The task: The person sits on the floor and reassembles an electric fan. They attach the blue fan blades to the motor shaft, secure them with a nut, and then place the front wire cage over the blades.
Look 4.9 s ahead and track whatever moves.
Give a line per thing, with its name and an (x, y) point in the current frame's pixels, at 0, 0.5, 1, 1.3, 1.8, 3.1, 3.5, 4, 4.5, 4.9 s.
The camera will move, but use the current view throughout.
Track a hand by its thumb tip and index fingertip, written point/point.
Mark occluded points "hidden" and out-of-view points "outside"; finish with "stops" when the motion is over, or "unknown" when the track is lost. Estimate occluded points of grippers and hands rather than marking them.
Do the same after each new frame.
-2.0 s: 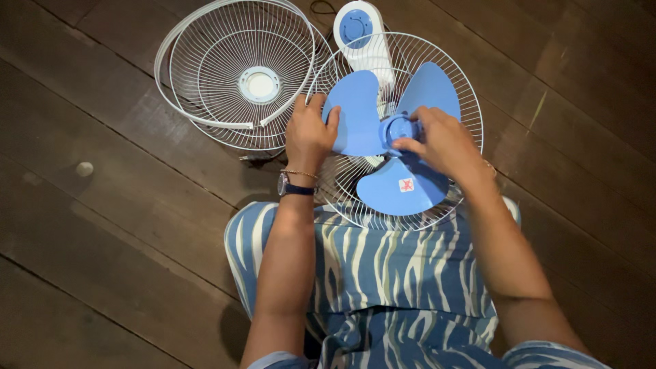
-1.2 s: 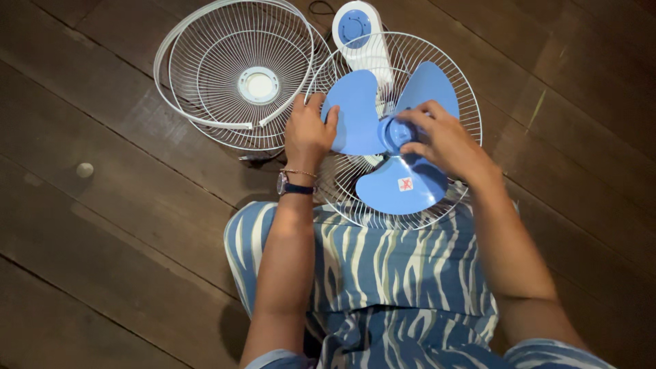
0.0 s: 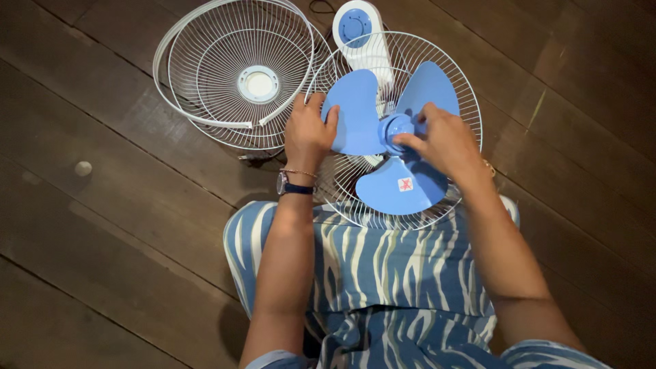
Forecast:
right hand: (394, 141)/(421, 120) (387, 144)/(415, 124) (392, 143)/(409, 120) (393, 140)/(418, 123) (384, 139)/(412, 121) (396, 148)/(410, 122) (386, 147)/(413, 125) (390, 145)/(411, 126) (401, 153)/(397, 126) (385, 144)/(414, 128)

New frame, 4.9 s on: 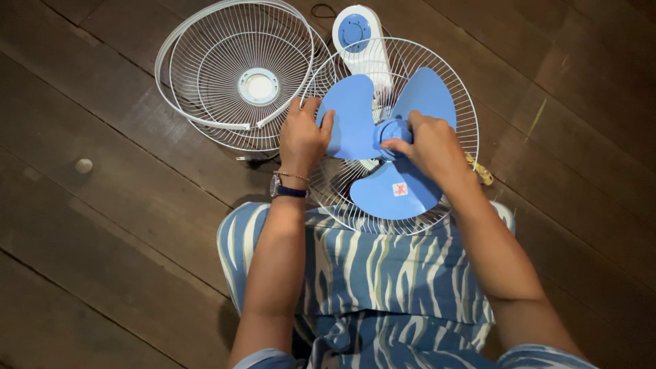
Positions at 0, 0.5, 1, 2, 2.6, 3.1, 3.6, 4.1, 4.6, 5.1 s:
right hand: (382, 147)/(412, 131) (386, 146)/(404, 127) (390, 152)/(392, 128) (383, 151)/(411, 123) (387, 148)/(411, 131) (384, 150)/(403, 127) (397, 154)/(388, 130) (391, 155)/(405, 123) (382, 151)/(410, 126) (383, 149)/(405, 127)

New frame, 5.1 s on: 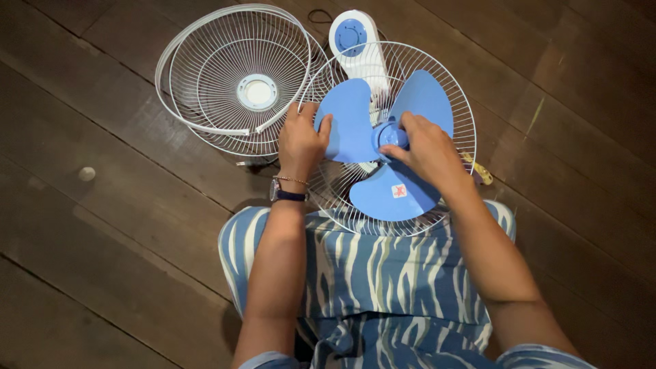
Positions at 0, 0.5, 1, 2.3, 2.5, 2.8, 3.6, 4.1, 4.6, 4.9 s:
right hand: (383, 151)/(404, 129) (392, 156)/(387, 133) (391, 159)/(395, 126) (383, 153)/(406, 123) (393, 154)/(387, 132) (378, 146)/(405, 129) (377, 151)/(405, 132) (380, 149)/(397, 128) (393, 156)/(382, 133) (379, 144)/(400, 124)

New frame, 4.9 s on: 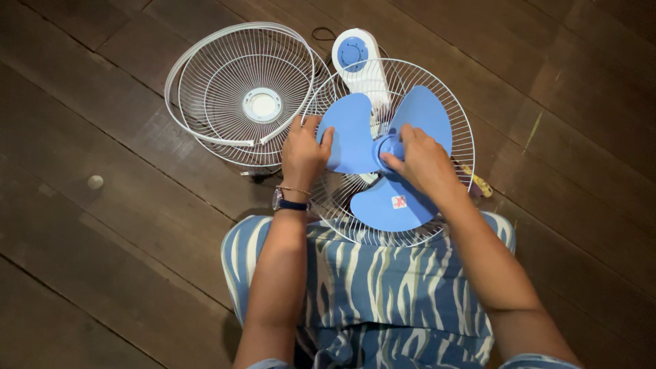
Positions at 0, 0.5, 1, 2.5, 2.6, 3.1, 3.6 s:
right hand: (382, 156)/(402, 138) (390, 165)/(388, 144) (395, 170)/(391, 142) (388, 167)/(393, 147) (382, 163)/(400, 145) (388, 170)/(389, 148) (392, 172)/(390, 143)

